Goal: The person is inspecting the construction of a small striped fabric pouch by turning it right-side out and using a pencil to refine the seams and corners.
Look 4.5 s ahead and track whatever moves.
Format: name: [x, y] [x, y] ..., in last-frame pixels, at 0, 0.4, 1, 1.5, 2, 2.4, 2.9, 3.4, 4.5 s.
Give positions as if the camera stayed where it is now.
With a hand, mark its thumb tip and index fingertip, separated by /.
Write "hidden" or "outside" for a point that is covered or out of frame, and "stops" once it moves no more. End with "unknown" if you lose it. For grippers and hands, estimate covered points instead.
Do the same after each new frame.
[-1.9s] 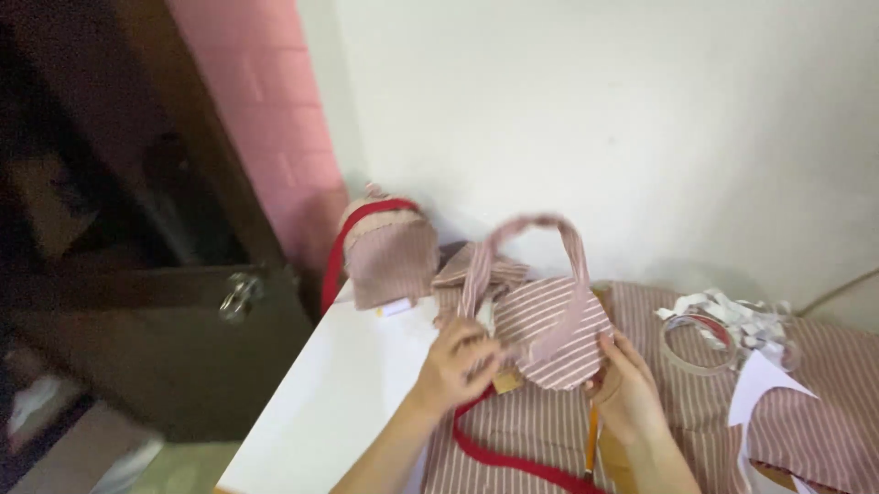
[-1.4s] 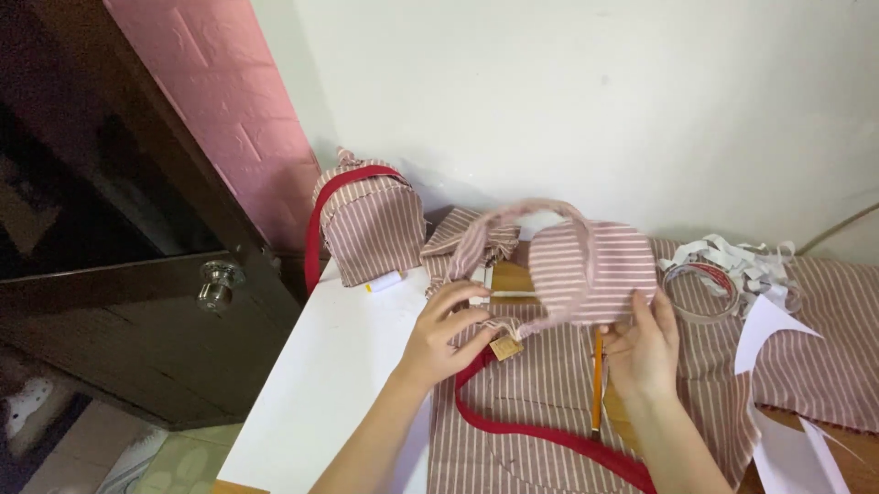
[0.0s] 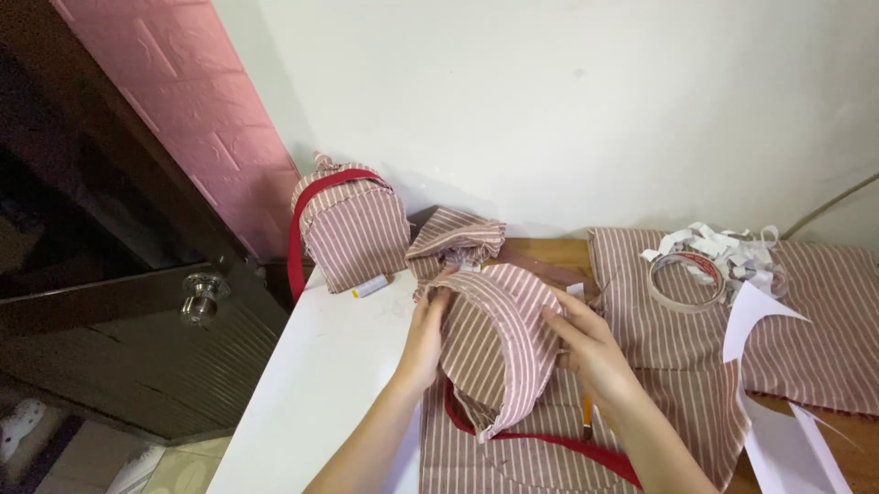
striped fabric loop band: [497, 340] [491, 349] [486, 347] [488, 343] [497, 339] [518, 330] [510, 327] [515, 332] [492, 312]
rounded striped fabric panel: [500, 333] [500, 338] [494, 337] [491, 349] [497, 352] [516, 342] [513, 341] [517, 343] [489, 267]
left hand: [445, 284]/[458, 265] [447, 292]/[463, 270] [462, 303]/[459, 269] [461, 313]/[462, 275] [457, 324]/[466, 281] [473, 318]/[483, 297] [475, 323]/[468, 282] [470, 321]/[473, 306] [451, 302]/[452, 275]
right hand: [545, 311]/[530, 285] [544, 313]/[536, 280] [512, 355]/[536, 274] [535, 337]/[527, 299] [556, 325]/[547, 297] [582, 308]/[573, 285] [561, 319]/[554, 294] [570, 320]/[559, 303] [536, 334]/[555, 271]

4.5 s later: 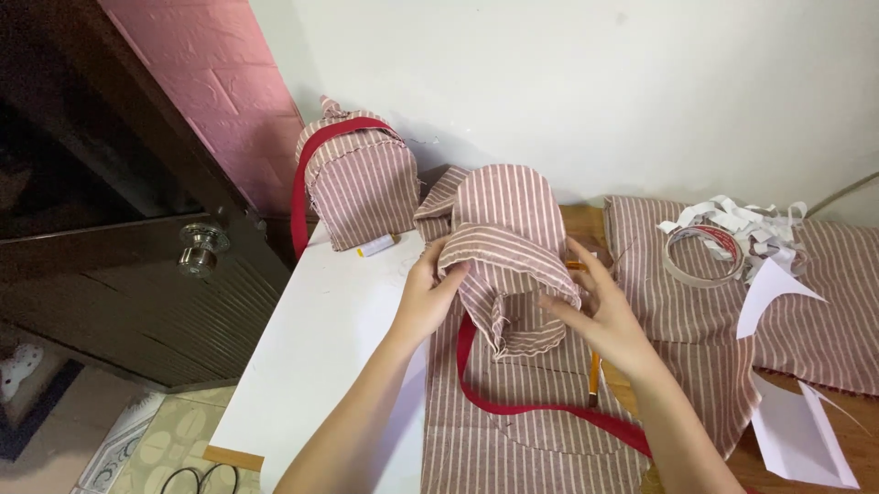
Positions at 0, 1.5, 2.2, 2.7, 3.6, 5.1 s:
striped fabric loop band: [508, 277] [526, 294] [527, 301] stops
rounded striped fabric panel: [508, 231] [532, 270] [530, 301] [533, 310] [531, 325] [527, 314]
left hand: [467, 265]/[468, 237] [465, 289]/[471, 251] [459, 296]/[490, 235] [486, 297]/[501, 242] [476, 287]/[498, 268] [474, 282]/[489, 243]
right hand: [554, 302]/[577, 238] [582, 315]/[575, 245] [582, 297]/[583, 265] [605, 288]/[577, 257] [583, 298]/[569, 268] [566, 293]/[566, 247]

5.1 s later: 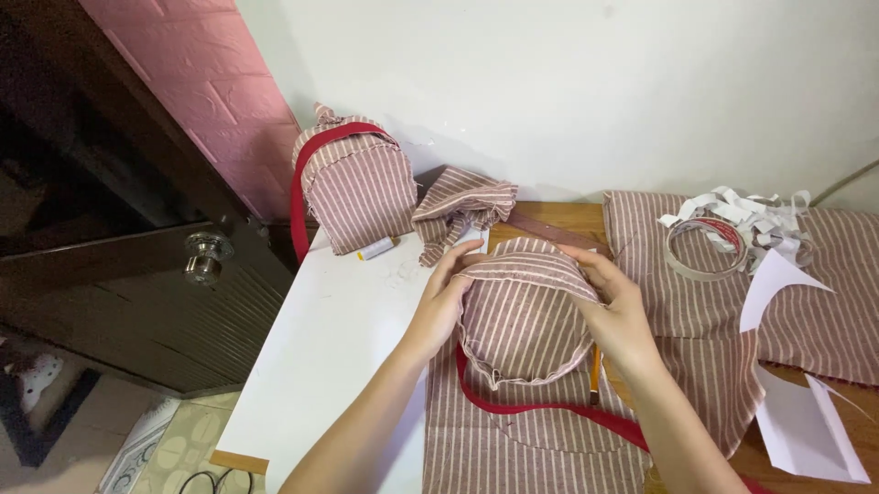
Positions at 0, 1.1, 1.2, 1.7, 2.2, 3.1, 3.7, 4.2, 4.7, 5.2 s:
striped fabric loop band: [527, 302] [516, 319] [510, 317] [499, 322] [501, 325] [503, 309] [510, 315] [502, 303] [495, 292] [503, 293]
rounded striped fabric panel: [525, 313] [511, 339] [506, 338] [498, 342] [502, 347] [507, 328] [511, 333] [503, 318] [494, 306] [505, 307]
left hand: [470, 282]/[485, 243] [487, 283]/[491, 257] [484, 280]/[489, 258] [477, 281]/[487, 261] [488, 297]/[499, 262] [482, 292]/[469, 272] [473, 291]/[478, 278] [459, 268]/[468, 252] [449, 260]/[452, 236] [455, 264]/[465, 239]
right hand: [563, 291]/[561, 244] [549, 308]/[550, 270] [539, 313]/[544, 267] [542, 313]/[535, 274] [552, 314]/[539, 272] [553, 307]/[557, 275] [571, 311]/[553, 288] [550, 313]/[552, 269] [558, 297]/[546, 258] [565, 288]/[557, 256]

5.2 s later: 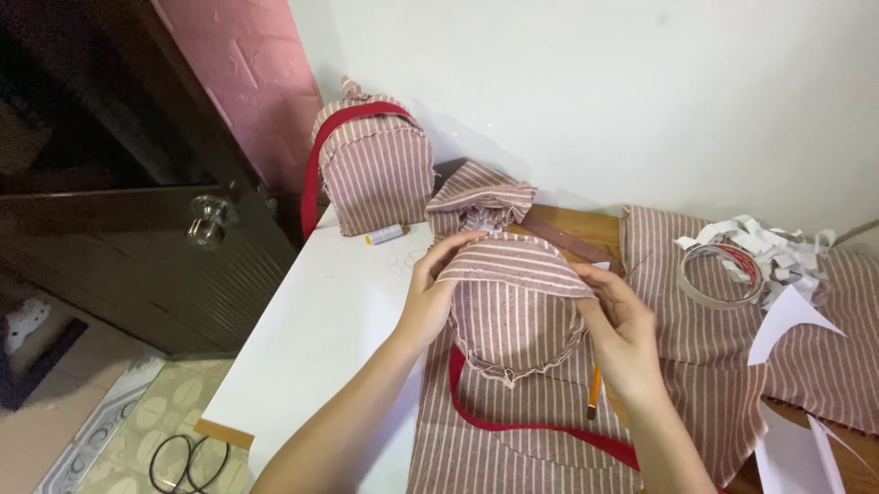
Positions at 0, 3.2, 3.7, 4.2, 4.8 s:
striped fabric loop band: [515, 295] [574, 269] [562, 276] [570, 283] [567, 304]
rounded striped fabric panel: [515, 309] hidden [546, 294] [554, 303] [554, 323]
left hand: [469, 259]/[483, 235] [550, 309]/[545, 287] [526, 253]/[584, 211] [540, 260]/[592, 235] [539, 268]/[592, 257]
right hand: [579, 297]/[574, 264] [629, 285]/[640, 260] [605, 289]/[620, 259] [591, 291]/[610, 250] [600, 288]/[603, 268]

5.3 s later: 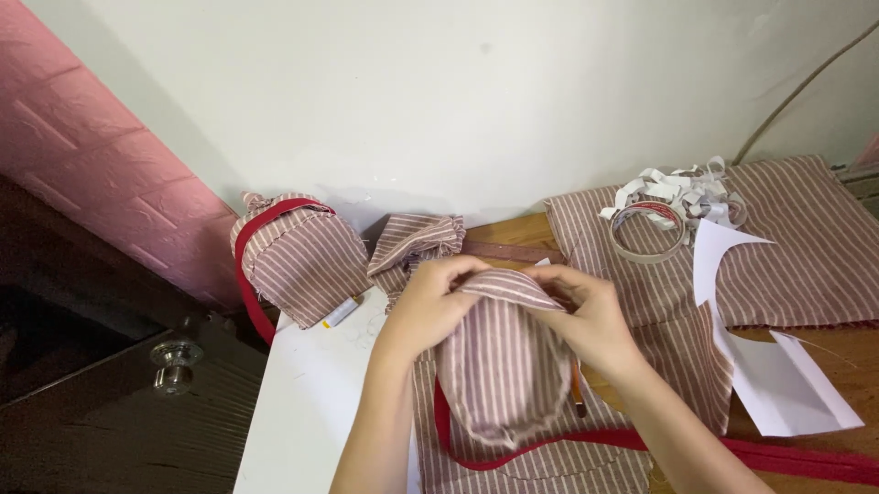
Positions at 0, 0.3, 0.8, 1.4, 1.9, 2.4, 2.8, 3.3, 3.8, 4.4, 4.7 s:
striped fabric loop band: [505, 336] [493, 328] [500, 326] [485, 319] [497, 315] [491, 311] [491, 310] [491, 307] [505, 311] [514, 286] [505, 303]
rounded striped fabric panel: [503, 360] [492, 350] [497, 348] [485, 340] [496, 334] [491, 335] [490, 333] [490, 328] [500, 341] [507, 310] [497, 327]
left hand: [481, 300]/[500, 282] [468, 285]/[484, 276] [470, 291]/[499, 266] [481, 285]/[485, 263] [494, 286]/[491, 271] [486, 275]/[483, 278] [472, 274]/[488, 260] [483, 275]/[484, 262] [504, 290]/[508, 272] [468, 273]/[484, 232] [472, 271]/[496, 244]
right hand: [524, 309]/[520, 273] [530, 301]/[518, 271] [535, 288]/[519, 270] [511, 305]/[518, 269] [541, 300]/[528, 270] [530, 287]/[528, 274] [535, 287]/[527, 279] [534, 292]/[515, 265] [513, 301]/[516, 262] [538, 293]/[552, 243] [539, 307]/[527, 247]

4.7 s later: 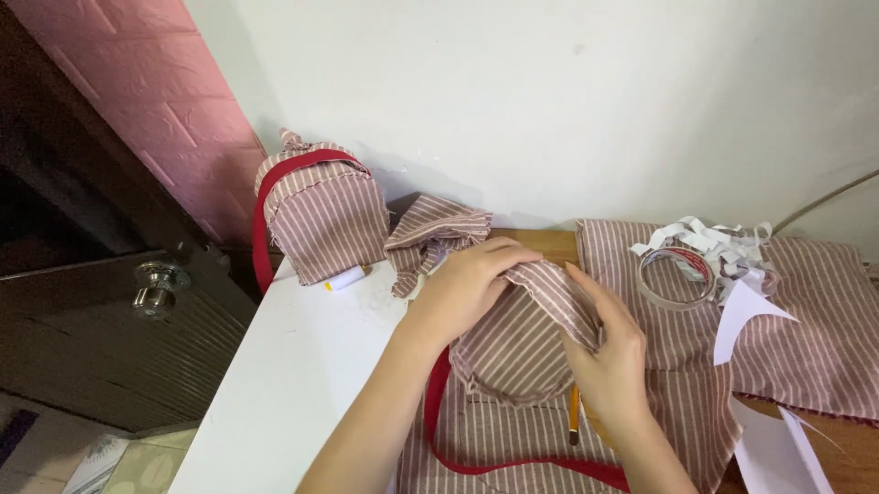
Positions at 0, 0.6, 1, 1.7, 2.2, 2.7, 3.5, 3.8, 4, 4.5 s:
striped fabric loop band: [533, 318] [530, 343] [533, 335] [534, 334] [528, 338] [532, 337] [539, 320] [543, 318] [546, 321] [538, 305]
rounded striped fabric panel: [519, 340] [519, 363] [522, 353] [522, 354] [520, 358] [523, 358] [529, 339] [535, 339] [537, 340] [528, 324]
left hand: [507, 277]/[540, 256] [517, 296]/[553, 284] [513, 292]/[542, 273] [522, 292]/[549, 278] [511, 299]/[531, 279] [536, 301]/[556, 279] [537, 288]/[550, 275] [543, 282]/[560, 274] [547, 291]/[561, 280] [528, 276]/[547, 264]
right hand: [565, 331]/[572, 268] [574, 333]/[567, 287] [578, 324]/[580, 281] [572, 311]/[571, 288] [567, 314]/[569, 287] [569, 310]/[569, 287] [567, 316]/[577, 292] [585, 310]/[590, 285] [586, 314]/[590, 292] [573, 311]/[582, 276]

